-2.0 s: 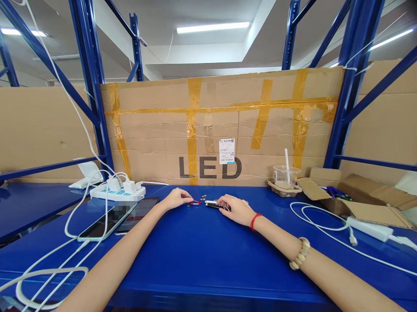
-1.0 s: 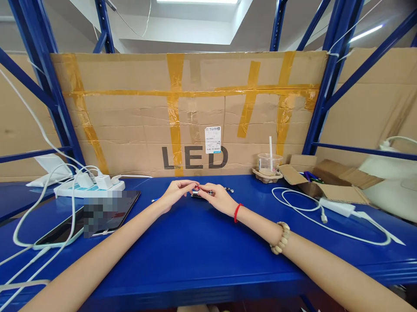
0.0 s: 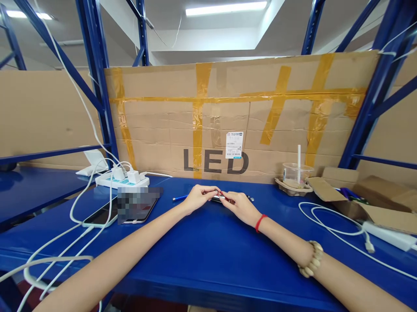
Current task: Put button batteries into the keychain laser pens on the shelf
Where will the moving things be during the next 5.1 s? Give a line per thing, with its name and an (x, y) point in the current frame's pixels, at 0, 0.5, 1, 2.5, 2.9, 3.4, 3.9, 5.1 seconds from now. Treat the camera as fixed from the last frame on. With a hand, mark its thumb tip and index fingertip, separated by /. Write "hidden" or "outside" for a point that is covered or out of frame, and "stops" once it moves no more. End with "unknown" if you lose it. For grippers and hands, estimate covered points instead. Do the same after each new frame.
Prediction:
red carabiner clip: (220, 193) (221, 186) (221, 187) (232, 189) (238, 191) (226, 204) (227, 206) (217, 214)
blue laser pen: (180, 198) (180, 198) (180, 198) (180, 198) (180, 198) hidden hidden (184, 189)
black laser pen: (218, 200) (218, 200) hidden (219, 201) (210, 184) (204, 188) (210, 201) (210, 201)
left hand: (219, 192)/(222, 194) (221, 189)/(223, 185) (226, 193)/(225, 194) (220, 203)/(221, 201) (209, 186)/(209, 185) (205, 190)/(205, 188) (195, 200)/(191, 193) (192, 195)/(191, 194)
right hand: (221, 198)/(220, 203) (225, 190)/(219, 191) (227, 190)/(219, 186) (238, 187)/(232, 187) (244, 189)/(237, 190) (229, 196)/(226, 203) (229, 199)/(228, 205) (224, 207)/(218, 209)

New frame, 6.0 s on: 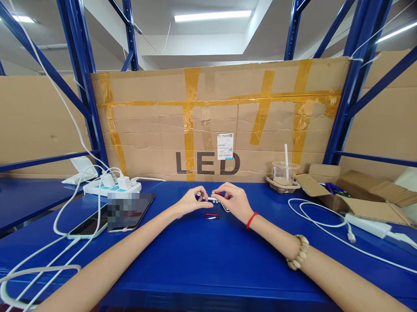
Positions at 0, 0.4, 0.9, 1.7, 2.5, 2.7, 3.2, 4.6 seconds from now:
blue laser pen: (198, 196) (199, 196) (200, 195) (194, 191) (196, 189) (196, 189) (201, 187) hidden
small button battery: hidden hidden hidden hidden hidden (238, 191) (237, 188) (217, 193)
left hand: (214, 205)/(207, 200) (218, 217)/(212, 211) (211, 200)/(202, 201) (205, 191)/(193, 196) unknown
right hand: (213, 195)/(213, 194) (209, 201)/(205, 201) (214, 196)/(211, 196) (215, 205)/(215, 206) (240, 191)/(236, 189) (239, 192)/(239, 192) (236, 188)/(240, 189) (217, 194)/(218, 193)

